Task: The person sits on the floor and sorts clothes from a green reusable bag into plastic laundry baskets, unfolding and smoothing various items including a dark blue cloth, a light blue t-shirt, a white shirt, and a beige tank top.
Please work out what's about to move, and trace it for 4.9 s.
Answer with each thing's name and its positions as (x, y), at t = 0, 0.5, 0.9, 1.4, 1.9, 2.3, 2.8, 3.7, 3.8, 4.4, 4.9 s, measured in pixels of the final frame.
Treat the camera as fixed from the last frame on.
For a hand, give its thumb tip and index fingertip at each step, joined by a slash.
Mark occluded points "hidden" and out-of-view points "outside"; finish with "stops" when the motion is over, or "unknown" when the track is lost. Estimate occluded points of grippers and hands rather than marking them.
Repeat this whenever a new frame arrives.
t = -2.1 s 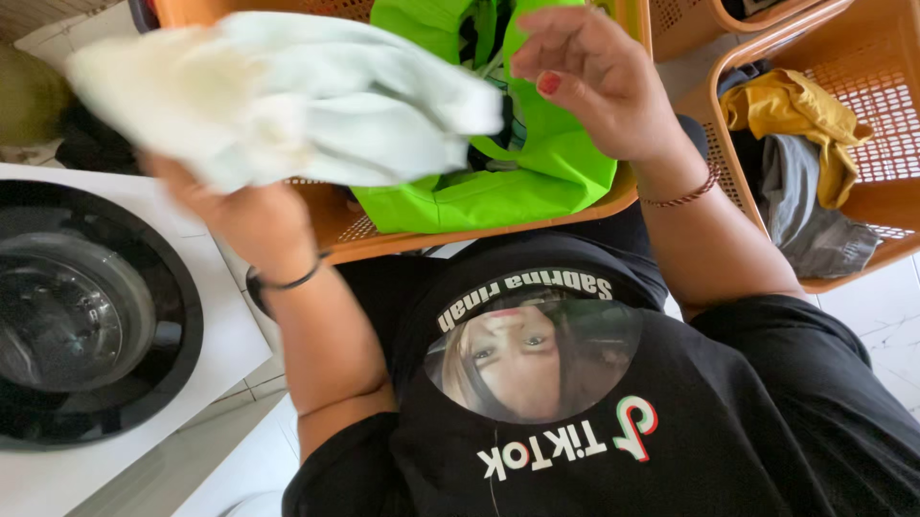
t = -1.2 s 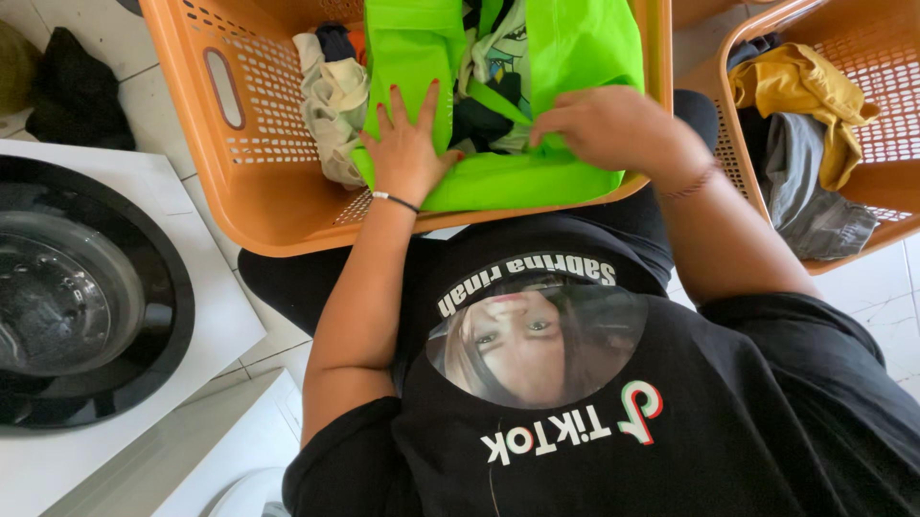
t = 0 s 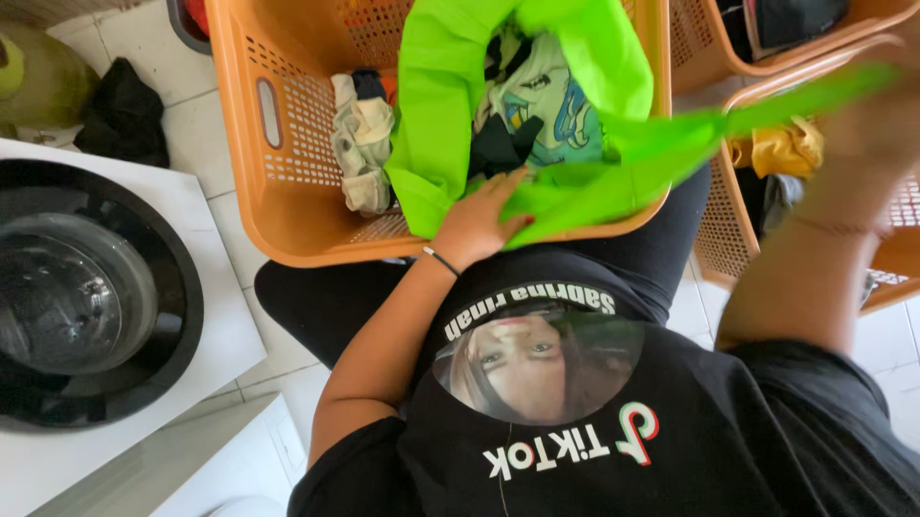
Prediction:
green reusable bag: (525, 126) (531, 142) (505, 135) (517, 141) (526, 121) stops
dark blue cloth: (500, 146) (500, 146) (489, 163) (598, 120) (529, 106) (461, 173) (507, 150) (490, 146) (503, 150) (496, 164) (492, 192)
left hand: (531, 228)/(527, 174) (533, 235)/(529, 184) (467, 218)/(443, 186) (493, 211)/(449, 141) (403, 156)/(417, 148) (411, 167)/(428, 156) (458, 196)/(408, 136) (435, 123)/(373, 82) (505, 176)/(470, 126) (512, 201)/(503, 180) (435, 172)/(442, 180)
right hand: (838, 42)/(824, 32) (779, 114)/(806, 76) (510, 170)/(490, 147) (672, 76)/(653, 77) (638, 88)/(631, 38) (497, 197)/(492, 165) (574, 105)/(543, 111) (566, 161)/(534, 139) (550, 169)/(527, 139) (543, 193)/(526, 165) (564, 166)/(545, 139)

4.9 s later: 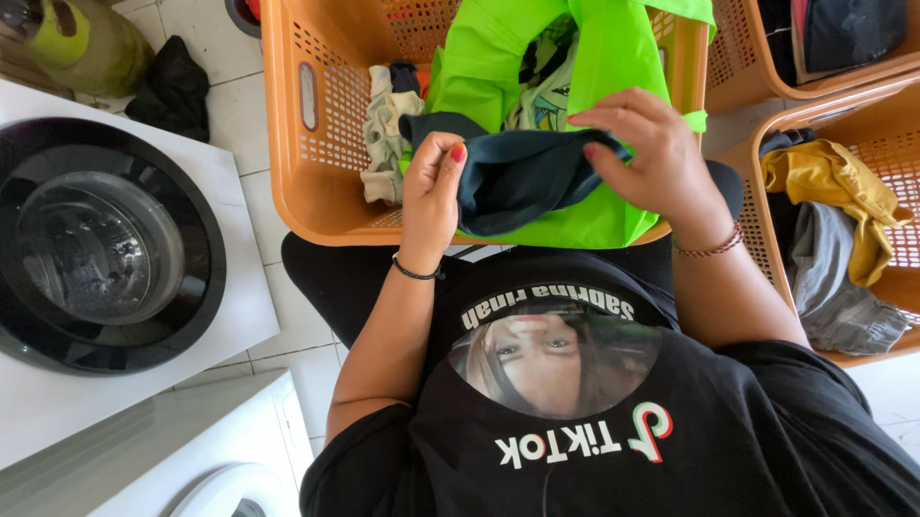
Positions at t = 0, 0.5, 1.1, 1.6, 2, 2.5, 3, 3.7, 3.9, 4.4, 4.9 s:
dark blue cloth: (517, 172) (471, 154) (470, 168) (477, 182) (483, 172) (472, 163) (494, 148) (498, 161) (487, 165) (480, 155) (519, 152)
left hand: (462, 149)/(469, 159) (370, 164)/(375, 155) (501, 190)/(486, 159) (430, 129)/(443, 130) (449, 130)/(436, 117) (472, 115)/(461, 100) (475, 125)/(440, 101) (422, 111)/(431, 116) (455, 112)/(462, 119) (425, 103)/(430, 99) (511, 174)/(503, 143)
right hand: (591, 153)/(576, 124) (584, 111)/(569, 93) (525, 129)/(520, 126) (514, 158)/(519, 132) (533, 124)/(521, 119) (491, 170)/(515, 141) (543, 118)/(520, 110) (571, 109)/(579, 106) (517, 155)/(531, 140) (537, 140)/(538, 137) (573, 114)/(560, 119)

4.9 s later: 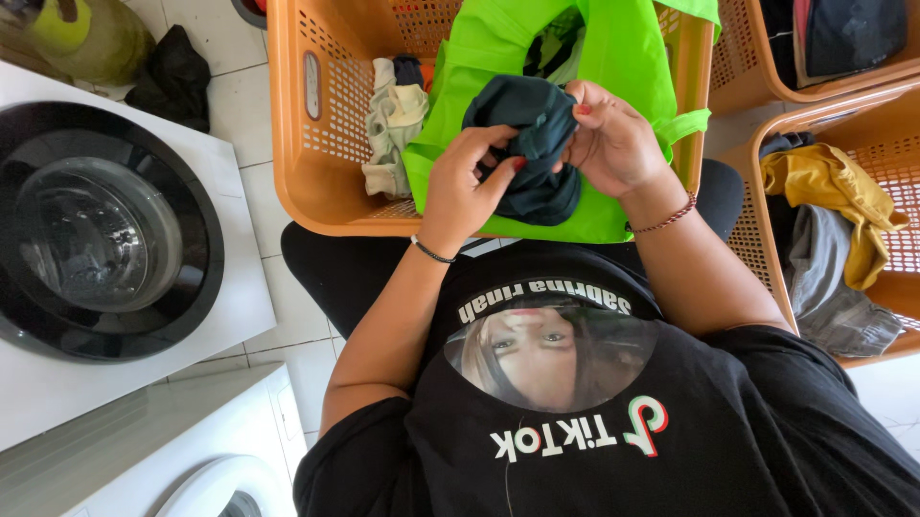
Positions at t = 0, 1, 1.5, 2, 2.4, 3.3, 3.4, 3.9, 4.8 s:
dark blue cloth: (528, 144) (499, 149) (505, 143) (502, 138) (497, 121) (436, 147) (437, 150) (464, 175) (515, 162)
left hand: (520, 165)/(512, 133) (461, 134)/(468, 142) (471, 142)/(467, 135) (473, 143)/(469, 134) (508, 162)/(490, 143) (287, 119)/(296, 99) (309, 118)/(318, 99) (393, 148)/(400, 135) (464, 138)/(465, 150)
right hand: (583, 107)/(570, 111) (499, 188)/(496, 175) (558, 142)/(552, 137) (518, 182)/(501, 164) (524, 155)/(519, 139) (586, 169)/(563, 173) (575, 178)/(558, 181) (516, 143)/(512, 135) (552, 103)/(560, 121)

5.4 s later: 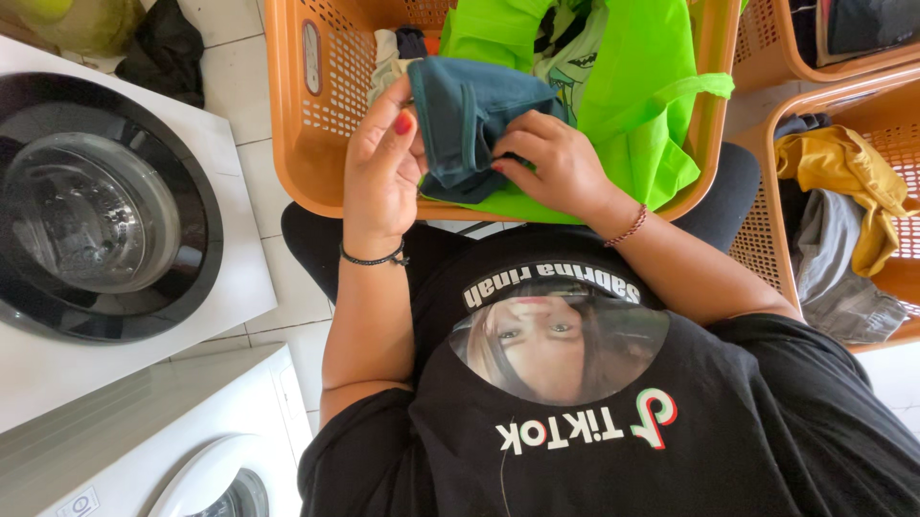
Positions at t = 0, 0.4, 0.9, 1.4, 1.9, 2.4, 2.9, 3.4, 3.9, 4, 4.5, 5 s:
green reusable bag: (578, 93) (578, 93) (578, 93) (578, 93) (578, 93) (578, 93) (578, 93) (556, 101) (539, 90) (548, 86) (563, 84) (575, 93)
dark blue cloth: (474, 122) (497, 119) (543, 110) (456, 145) (490, 134) (513, 156) (492, 137) (366, 44) (375, 73) stops
light blue printed t-shirt: (569, 72) (569, 72) (569, 72) (569, 72) (569, 72) (569, 72) (569, 72) (569, 72) (590, 112) (592, 112) (569, 103) (554, 172)
left hand: (407, 119)/(424, 68) (501, 166)/(479, 82) (416, 124)/(393, 119) (416, 146)/(417, 130) (349, 147)/(340, 133) (514, 213)/(485, 132) (477, 182)/(456, 148) (471, 200)/(463, 166) (468, 200)/(461, 156) (469, 200)/(461, 156) (471, 200)/(458, 161) (500, 188)/(500, 140)
right hand: (495, 169)/(499, 147) (532, 155)/(546, 141) (715, 61)/(709, 41) (508, 167)/(513, 143) (665, 70)/(663, 75) (553, 121)/(554, 122) (522, 160)/(539, 147) (467, 90)/(482, 71) (587, 118)/(565, 74) (584, 119)/(563, 78) (583, 83)/(590, 59) (604, 136)/(616, 116)

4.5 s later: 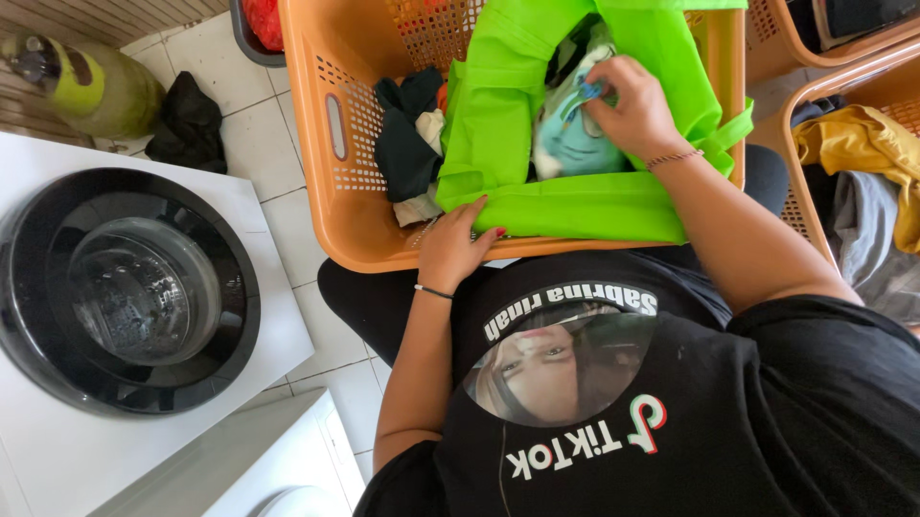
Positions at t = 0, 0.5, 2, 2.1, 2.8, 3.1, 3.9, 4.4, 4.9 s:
green reusable bag: (578, 122) (607, 155) stops
light blue printed t-shirt: (579, 126) (582, 201) (555, 163) (534, 176) (439, 223) (534, 171) (509, 192) (513, 170) (510, 211)
left hand: (500, 231)/(482, 197) (530, 220)/(521, 175) (461, 159)/(465, 155) (432, 158)/(440, 156) (342, 155)/(349, 140) (297, 144)/(293, 138) (531, 198)/(529, 197) (390, 176)/(392, 173) (377, 198)/(382, 185)
right hand: (589, 106)/(593, 85) (625, 162)/(632, 142) (611, 135)/(609, 53) (607, 112)/(605, 54) (523, 233)/(504, 213) (585, 159)/(559, 140) (548, 207)/(539, 175) (612, 126)/(606, 120) (605, 144)/(610, 96)

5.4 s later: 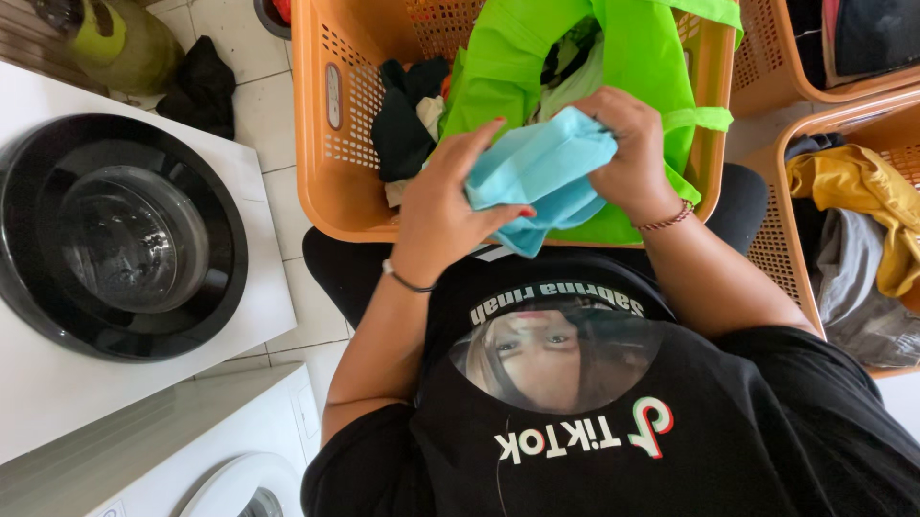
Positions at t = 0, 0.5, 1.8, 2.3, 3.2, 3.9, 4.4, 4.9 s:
light blue printed t-shirt: (543, 175) (526, 174) (507, 156) (504, 171) (492, 156) (510, 149) (505, 158) (538, 140)
left hand: (520, 204)/(497, 142) (465, 139)/(470, 137) (430, 110)/(439, 119) (483, 114)/(488, 125) (413, 102)/(417, 102) (474, 148)/(470, 141) (481, 167)/(482, 154) (457, 154)/(450, 138)
right hand: (560, 140)/(566, 119) (586, 111)/(581, 91) (576, 119)/(579, 119) (518, 162)/(517, 151) (566, 177)/(570, 173) (599, 131)/(600, 129) (566, 154)/(552, 145) (569, 127)/(560, 104)

